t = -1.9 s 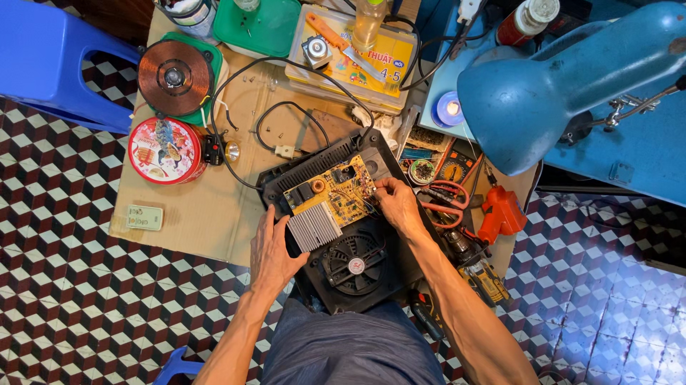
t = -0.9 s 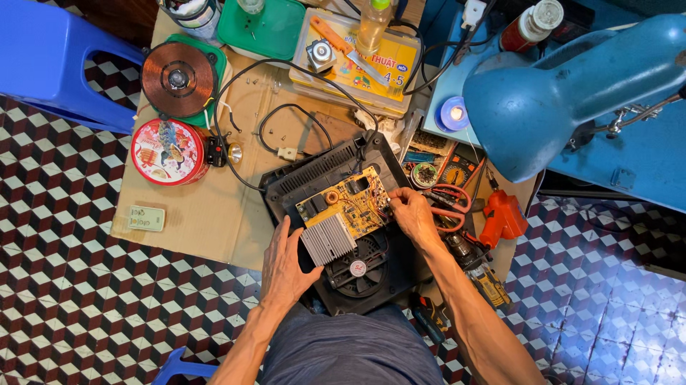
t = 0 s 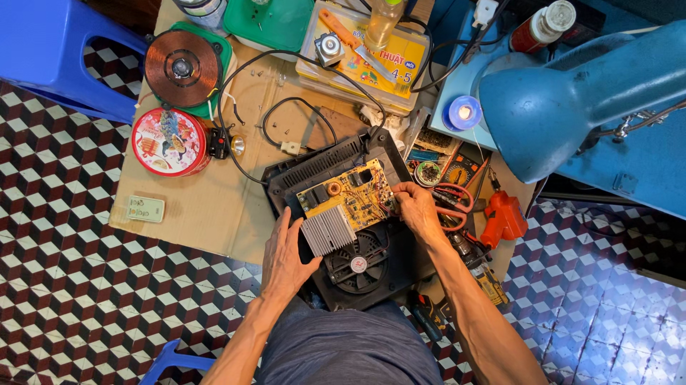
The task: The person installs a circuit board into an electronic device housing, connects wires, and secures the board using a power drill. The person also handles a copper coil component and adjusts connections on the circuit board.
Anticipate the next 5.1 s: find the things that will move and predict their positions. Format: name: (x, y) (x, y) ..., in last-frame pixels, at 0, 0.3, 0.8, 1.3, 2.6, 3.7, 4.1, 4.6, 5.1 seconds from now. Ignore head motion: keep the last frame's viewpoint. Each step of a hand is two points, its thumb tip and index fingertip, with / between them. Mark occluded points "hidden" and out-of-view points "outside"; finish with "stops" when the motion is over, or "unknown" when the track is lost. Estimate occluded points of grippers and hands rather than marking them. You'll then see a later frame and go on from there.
yellow circuit board with heatsink: (345, 205) (348, 205) (350, 203) (355, 197) (359, 199) (373, 221) (382, 226) stops
left hand: (319, 259)/(298, 220) (321, 258)/(300, 218) (322, 256)/(302, 215) (326, 252)/(306, 211) (327, 224)/(316, 214) (344, 252)/(334, 236) (354, 266)/(344, 247) (353, 268)/(343, 247) (349, 268)/(342, 248)
right hand: (400, 192)/(391, 193) (404, 192)/(394, 192) (407, 191)/(396, 189) (406, 188)/(398, 184) (409, 191)/(403, 180) (417, 194)/(412, 194) stops

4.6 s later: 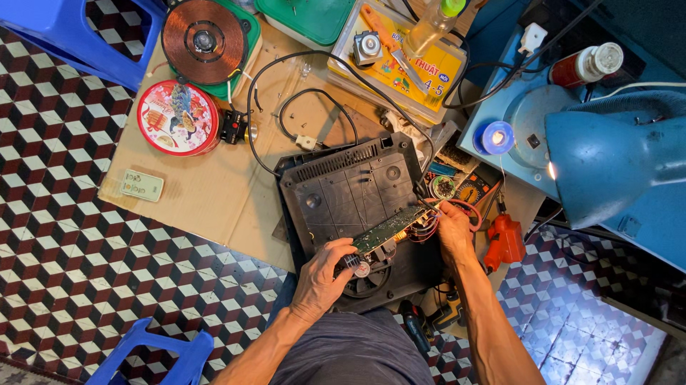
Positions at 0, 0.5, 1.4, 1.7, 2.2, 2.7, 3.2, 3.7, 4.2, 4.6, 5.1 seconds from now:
yellow circuit board with heatsink: (387, 231) (384, 232) (353, 208) (345, 203) (345, 198) (350, 199) (353, 199) (356, 197) (362, 199) (364, 208) (341, 220)
left hand: (355, 270)/(350, 247) (350, 269)/(348, 248) (322, 231)/(310, 214) (314, 219)/(301, 203) (313, 216)/(302, 199) (311, 212)/(301, 199) (309, 208)/(300, 197) (317, 219)/(300, 197) (317, 246)/(302, 200) (313, 230)/(293, 194) (278, 202)/(273, 182)
right hand: (431, 206)/(423, 202) (429, 204)/(421, 202) (409, 196)/(402, 195) (401, 195)/(392, 193) (400, 193)/(392, 190) (396, 191)/(392, 190) (394, 194)/(390, 192) (388, 197)/(389, 185) (447, 229)/(444, 216) (428, 277)/(428, 262) (381, 308)/(383, 295)

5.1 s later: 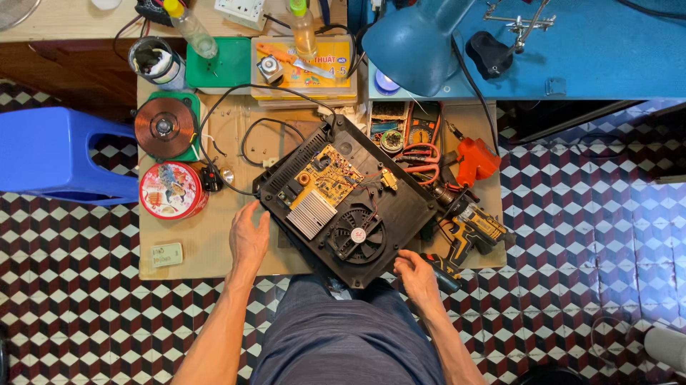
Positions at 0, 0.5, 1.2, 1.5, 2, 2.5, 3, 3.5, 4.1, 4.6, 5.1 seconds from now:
yellow circuit board with heatsink: (320, 189) (320, 189) (320, 189) (320, 189) (293, 204) (295, 205) (298, 205) (306, 205) (303, 203) (299, 202) (295, 203)
black cooker housing with fan: (346, 201) (349, 200) (337, 215) (331, 208) (330, 209) stops
left hand: (267, 214)/(257, 201) (269, 172)/(266, 160) (254, 209)/(252, 191) (258, 218)/(261, 199) (265, 223)/(264, 205) (271, 227)/(265, 207) (264, 220)/(258, 210) (266, 222)/(258, 210) stops
right hand: (399, 261)/(399, 251) (374, 269)/(388, 260) (379, 273)/(385, 264) (378, 267)/(393, 260) (305, 265)/(303, 261) (294, 261)/(293, 255) (269, 265)/(285, 256) (271, 265)/(287, 253) (277, 265)/(297, 258) stops

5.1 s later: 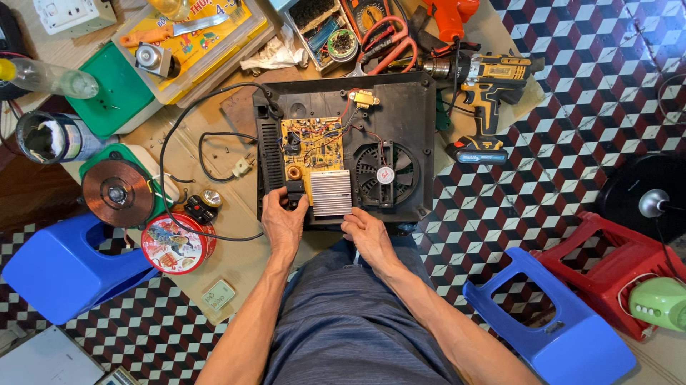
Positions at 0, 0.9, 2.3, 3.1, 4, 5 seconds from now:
yellow circuit board with heatsink: (315, 166) (317, 161) (312, 152) (315, 152) (322, 155) (322, 155)
left hand: (306, 196)/(288, 191) (307, 191)/(290, 185) (304, 183)/(286, 175) (305, 184)/(287, 177) (255, 191)/(258, 179) (292, 198)/(291, 186)
right hand: (345, 224)/(352, 207) (350, 219)/(358, 200) (335, 106)/(335, 106) (334, 107)/(336, 106) (380, 150)/(380, 132) (386, 192)/(386, 172)

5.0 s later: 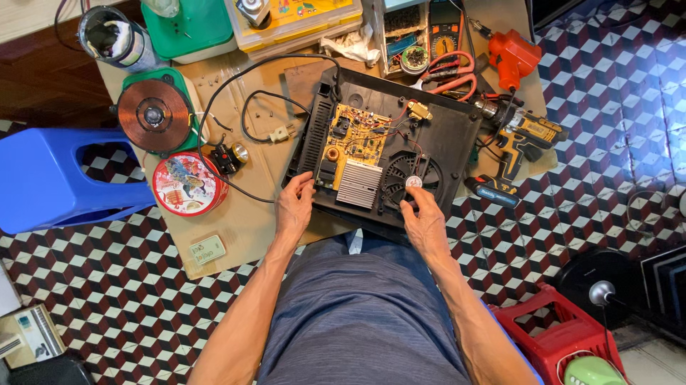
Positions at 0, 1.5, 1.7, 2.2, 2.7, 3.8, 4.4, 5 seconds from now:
yellow circuit board with heatsink: (354, 154) (354, 154) (354, 154) (354, 154) (354, 154) (354, 154) (348, 153) (338, 148)
left hand: (309, 184)/(310, 174) (309, 184)/(310, 173) (309, 184)/(309, 175) (307, 183)/(306, 174) (308, 183)/(308, 172) (343, 200)/(340, 197) (264, 147)/(264, 145) (273, 124)/(262, 114)
right hand: (402, 202)/(407, 185) (432, 192)/(451, 169) (436, 186)/(454, 163) (441, 188)/(451, 175) (441, 186)/(450, 171) (419, 177)/(423, 195) (348, 187)/(346, 164) (301, 180)/(310, 157)

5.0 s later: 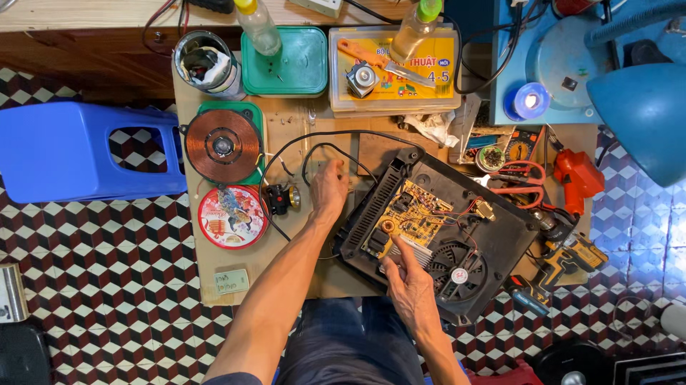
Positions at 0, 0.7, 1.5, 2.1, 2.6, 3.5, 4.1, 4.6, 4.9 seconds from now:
left hand: (347, 176)/(339, 164) (338, 164)/(334, 164) (309, 183)/(315, 185) (310, 184)/(320, 191) (279, 147)/(276, 137) (302, 173)/(308, 167) (305, 169)/(316, 167) (331, 182)/(334, 173) (356, 196)/(360, 189)
right hand: (387, 263)/(395, 238) (365, 249)/(372, 226) (341, 245)/(342, 226) (347, 249)/(348, 233) (349, 248)/(351, 233) (355, 246)/(355, 232) (361, 250)/(361, 236) (377, 258)/(377, 241) (439, 278)/(434, 271)

